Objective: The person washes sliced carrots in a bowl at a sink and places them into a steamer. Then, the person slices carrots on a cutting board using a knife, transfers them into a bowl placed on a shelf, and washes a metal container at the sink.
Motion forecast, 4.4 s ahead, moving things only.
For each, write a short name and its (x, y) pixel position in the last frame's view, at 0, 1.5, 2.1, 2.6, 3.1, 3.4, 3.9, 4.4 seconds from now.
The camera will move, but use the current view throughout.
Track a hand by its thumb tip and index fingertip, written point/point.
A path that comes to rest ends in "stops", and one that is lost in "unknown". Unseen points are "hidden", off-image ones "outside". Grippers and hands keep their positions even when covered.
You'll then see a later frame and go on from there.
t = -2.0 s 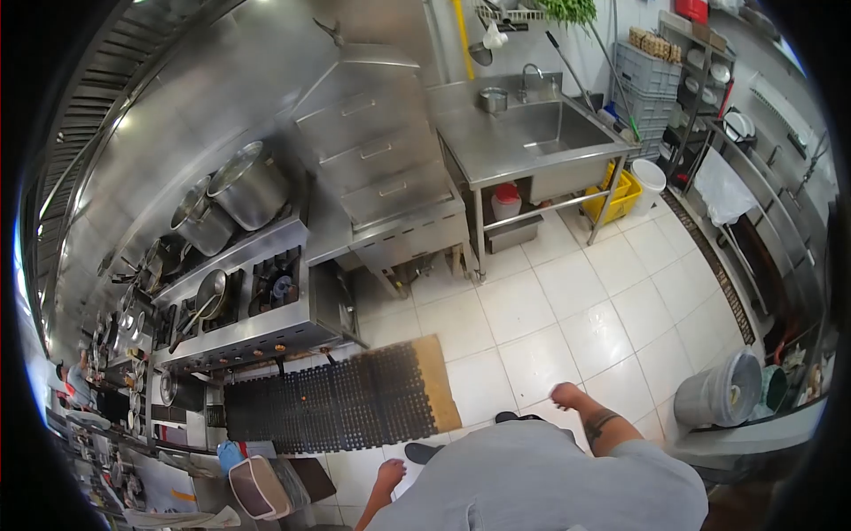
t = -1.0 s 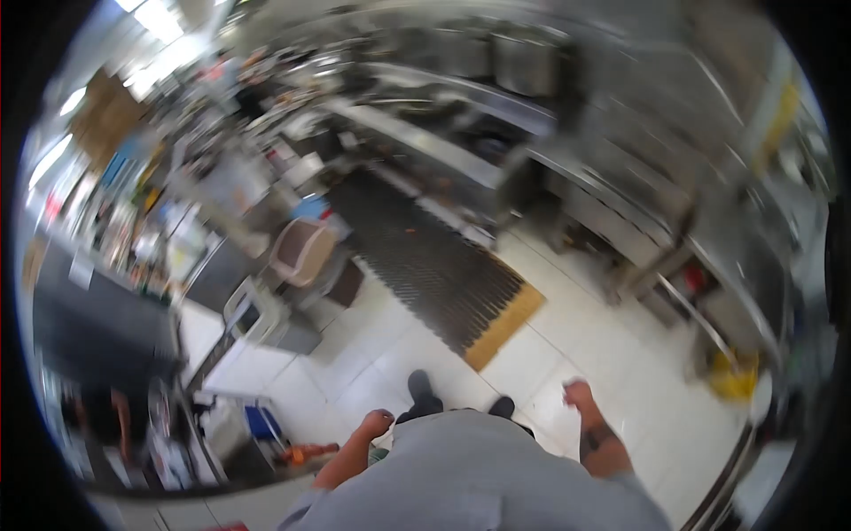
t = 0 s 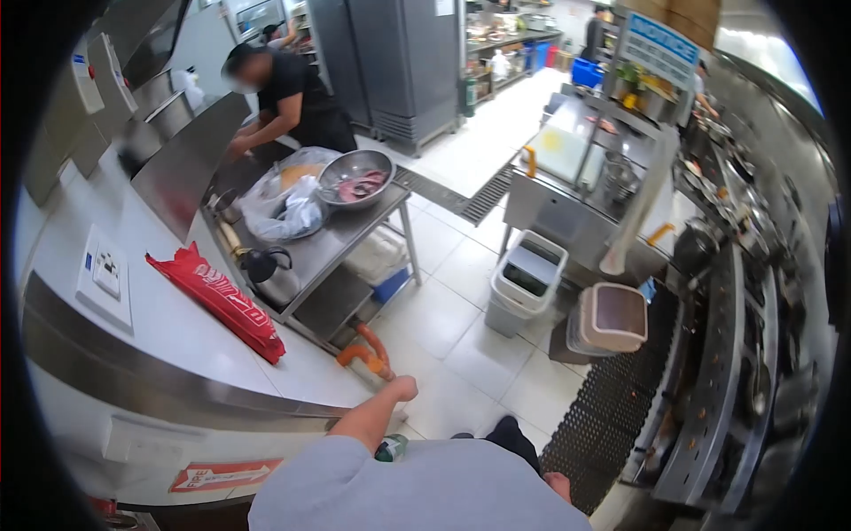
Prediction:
small round stainless steel container: hidden (623, 72) (623, 72) (623, 72) (623, 72) (612, 62) (561, 79) (555, 128)
bunch of carrot slices: hidden hidden hidden hidden hidden (608, 57) (556, 76) (555, 124)
left hand: (413, 393)/(410, 394) (492, 156)/(489, 162) (488, 107)/(491, 109) (551, 94)/(551, 90) (614, 71)/(616, 61) (602, 62)/(604, 57) (545, 76)/(549, 70) (542, 119)/(546, 115)
right hand: (546, 475)/(544, 476) (504, 67)/(503, 67) (496, 159)/(496, 170) (503, 208)/(508, 218) (505, 181)/(505, 190) (495, 183)/(499, 191) (504, 183)/(505, 192) (513, 200)/(516, 212)

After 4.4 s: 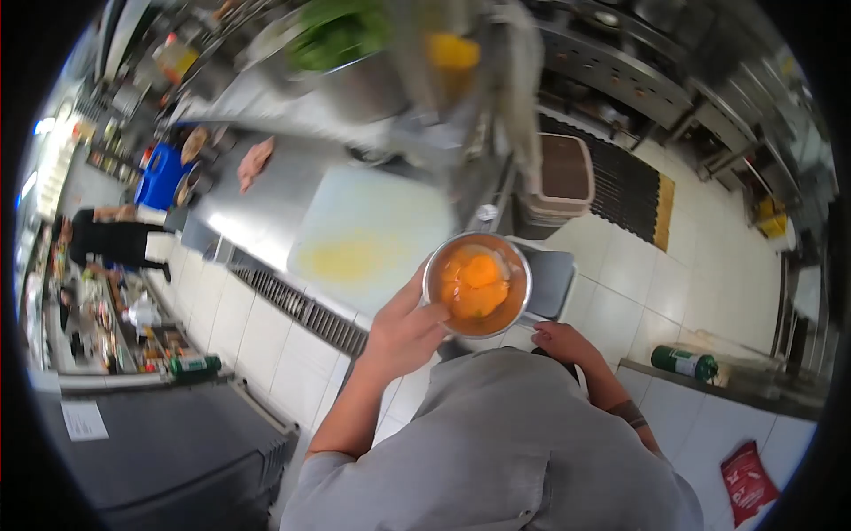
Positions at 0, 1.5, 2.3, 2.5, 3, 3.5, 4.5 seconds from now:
small round stainless steel container: (477, 285) (781, 236) (793, 176) (794, 164) (794, 150) (789, 150) (782, 142)
bunch of carrot slices: (476, 287) hidden hidden hidden hidden hidden (783, 141)
left hand: (446, 319)/(444, 310) (775, 227)/(779, 227) (792, 177)/(793, 174) (793, 163)/(793, 160) (796, 148)/(795, 149) (791, 148)/(789, 148) (783, 146)/(783, 143)
right hand: (536, 338)/(538, 328) (770, 233)/(770, 233) (792, 175)/(789, 174) (793, 161)/(791, 161) (788, 149)/(786, 148) (786, 148)/(784, 148) (784, 136)/(782, 134)

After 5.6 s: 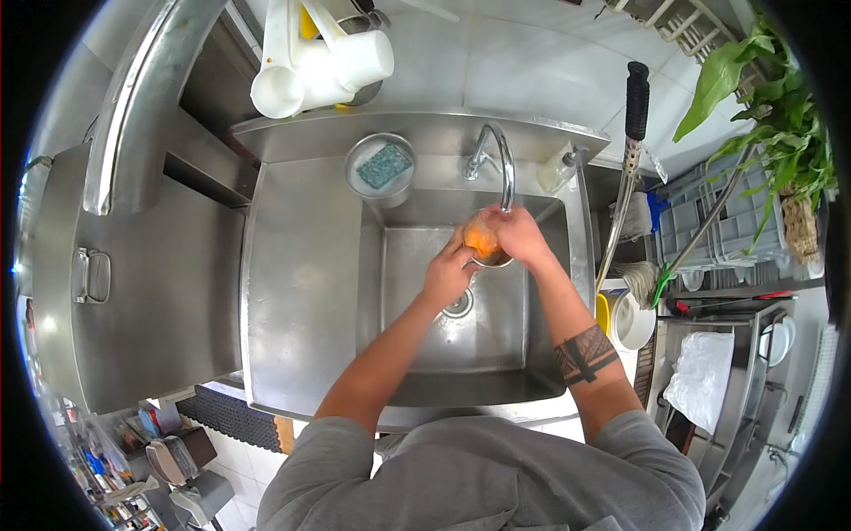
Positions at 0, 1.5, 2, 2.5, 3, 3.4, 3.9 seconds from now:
small round stainless steel container: (489, 240) (455, 310) (443, 353) (410, 373) (417, 371) (477, 259) (472, 256)
bunch of carrot slices: (481, 240) hidden hidden (436, 329) (314, 305) (325, 303) (325, 303)
left hand: (477, 261)/(473, 248) (477, 297)/(475, 291) (457, 342)/(450, 327) (408, 383)/(399, 373) (429, 373)/(420, 357) (464, 284)/(465, 269) (461, 234)/(470, 226)
right hand: (486, 219)/(486, 223) (446, 294)/(437, 291) (427, 326)/(418, 330) (421, 316)/(418, 322) (321, 312)/(313, 297) (473, 292)/(472, 277) (460, 294)/(453, 264)

